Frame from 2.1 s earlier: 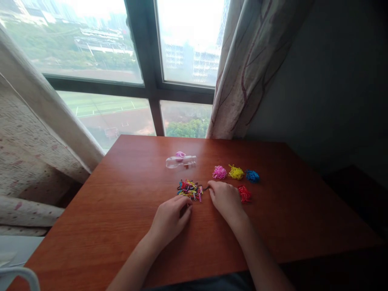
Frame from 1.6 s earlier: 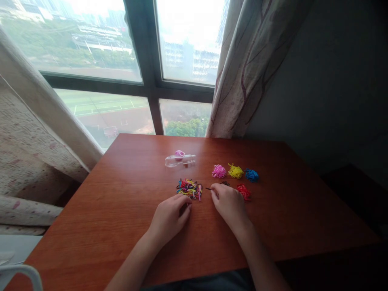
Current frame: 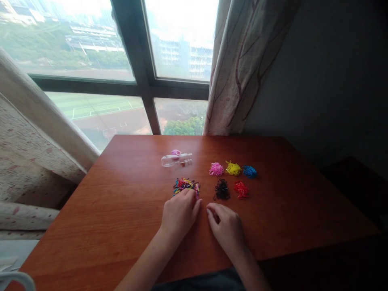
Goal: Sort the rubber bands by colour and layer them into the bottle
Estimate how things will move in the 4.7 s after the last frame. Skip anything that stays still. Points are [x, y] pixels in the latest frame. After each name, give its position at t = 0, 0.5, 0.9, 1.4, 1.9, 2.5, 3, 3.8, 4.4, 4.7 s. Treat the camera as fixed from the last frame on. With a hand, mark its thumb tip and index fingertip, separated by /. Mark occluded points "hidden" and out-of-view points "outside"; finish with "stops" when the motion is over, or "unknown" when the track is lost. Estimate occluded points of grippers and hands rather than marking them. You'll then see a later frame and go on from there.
pink rubber band: [198, 194] [201, 196] [211, 175] [213, 167] hidden hidden hidden hidden hidden hidden
black rubber band: hidden hidden hidden hidden hidden hidden hidden [217, 188] [206, 200] [207, 202]
left hand: [198, 200]/[194, 201] [197, 198]/[195, 201] [208, 177]/[206, 178] [212, 168]/[212, 169] [192, 193]/[192, 193] [201, 196]/[198, 195] [198, 196]/[196, 200] [215, 191]/[216, 192] [191, 189]/[191, 192] [179, 197]/[180, 198]

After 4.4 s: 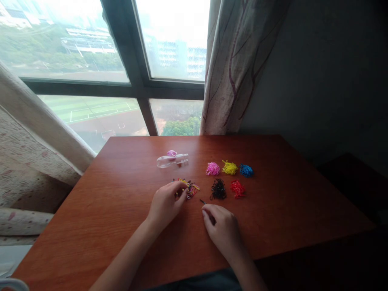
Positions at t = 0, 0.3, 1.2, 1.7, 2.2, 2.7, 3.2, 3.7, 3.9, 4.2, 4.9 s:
pink rubber band: hidden hidden [187, 196] [188, 195] [216, 166] hidden hidden hidden hidden hidden hidden
black rubber band: hidden hidden hidden hidden [194, 197] [194, 197] [194, 197] [195, 197] [200, 195] [207, 192] hidden
left hand: [186, 190]/[187, 192] [175, 198]/[176, 199] [178, 202]/[180, 203] [178, 202]/[180, 203] [178, 202]/[180, 204] [178, 203]/[180, 204] [178, 202]/[181, 203] [196, 201]/[192, 201] [195, 199]/[195, 199] [201, 195]/[201, 197] [192, 193]/[192, 194]
right hand: [208, 212]/[202, 213] [212, 208]/[207, 208] [191, 200]/[190, 203] [196, 197]/[193, 199] [219, 166]/[218, 167] [210, 183]/[208, 183] [199, 197]/[195, 197] [208, 212]/[202, 212] [207, 212]/[202, 212] [208, 212]/[204, 216] [207, 211]/[202, 213]

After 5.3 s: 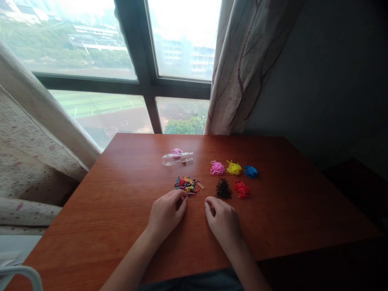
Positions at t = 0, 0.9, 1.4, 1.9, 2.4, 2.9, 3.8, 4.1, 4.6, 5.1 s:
yellow rubber band: [201, 185] [214, 187] [213, 187] [222, 171] [236, 165] hidden hidden hidden hidden hidden
yellow rubber band: hidden hidden hidden hidden hidden hidden [188, 179] [189, 180] [191, 187] [208, 173]
left hand: [185, 200]/[186, 200] [185, 200]/[186, 200] [184, 201]/[186, 201] [185, 200]/[187, 201] [184, 201]/[186, 201] [185, 201]/[187, 201] [191, 188]/[190, 190] [190, 189]/[190, 190] [191, 188]/[191, 189] [207, 174]/[209, 175]
right hand: [209, 203]/[205, 205] [205, 194]/[203, 191] [218, 188]/[215, 186] [222, 173]/[221, 173] [237, 164]/[237, 165] [219, 187]/[216, 188] [210, 203]/[205, 203] stops

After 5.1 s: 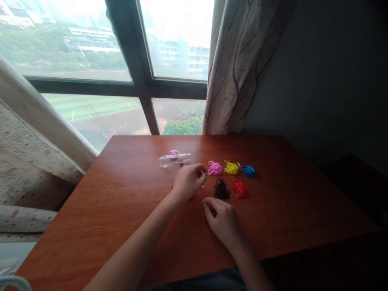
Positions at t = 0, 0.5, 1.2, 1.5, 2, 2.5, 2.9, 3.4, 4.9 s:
yellow rubber band: [205, 174] [231, 163] hidden hidden hidden hidden hidden hidden hidden
red rubber band: hidden hidden hidden [190, 195] [191, 196] [196, 198] [197, 204] [201, 200] hidden
left hand: [204, 175]/[206, 176] [232, 164]/[234, 164] [188, 191]/[190, 193] [185, 199]/[188, 197] [187, 197]/[187, 200] [192, 201]/[193, 203] [189, 204]/[193, 203] [183, 204]/[186, 202] [183, 203]/[185, 200]

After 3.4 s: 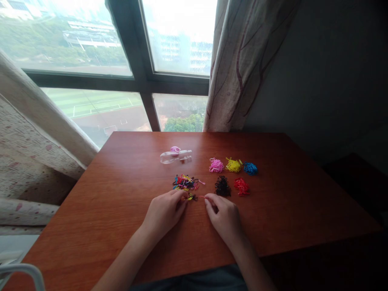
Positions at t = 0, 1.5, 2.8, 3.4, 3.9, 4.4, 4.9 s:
black rubber band: hidden hidden [193, 190] [217, 185] hidden hidden hidden
left hand: [184, 200]/[187, 199] [184, 199]/[186, 197] [188, 195]/[191, 194] [213, 187]/[216, 189] [212, 181]/[214, 182] [177, 200]/[180, 199] [181, 203]/[182, 202]
right hand: [209, 201]/[204, 200] [215, 204]/[210, 201] [215, 205]/[209, 204] [214, 206]/[209, 205] [214, 206]/[208, 204] [213, 207]/[207, 206] [203, 205]/[198, 205]

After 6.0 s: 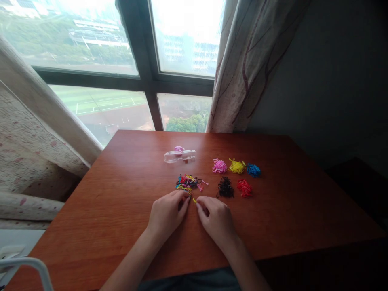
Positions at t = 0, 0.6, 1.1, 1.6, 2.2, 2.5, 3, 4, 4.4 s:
yellow rubber band: [195, 200] [244, 167] [241, 165] hidden hidden hidden hidden hidden hidden
black rubber band: hidden hidden hidden hidden [189, 192] [188, 187] [225, 181] hidden hidden
left hand: [187, 199]/[187, 200] [184, 201]/[185, 199] [183, 200]/[185, 200] [185, 200]/[186, 199] [187, 197]/[189, 195] [187, 191]/[188, 190] [220, 184]/[221, 186] [187, 203]/[192, 204] [187, 203]/[192, 204]
right hand: [201, 204]/[196, 205] [246, 170]/[244, 170] [245, 169]/[243, 168] [213, 204]/[208, 204] [211, 209]/[206, 209] [212, 209]/[206, 209] [212, 209]/[209, 213] [205, 191]/[202, 190] [203, 190]/[202, 190]

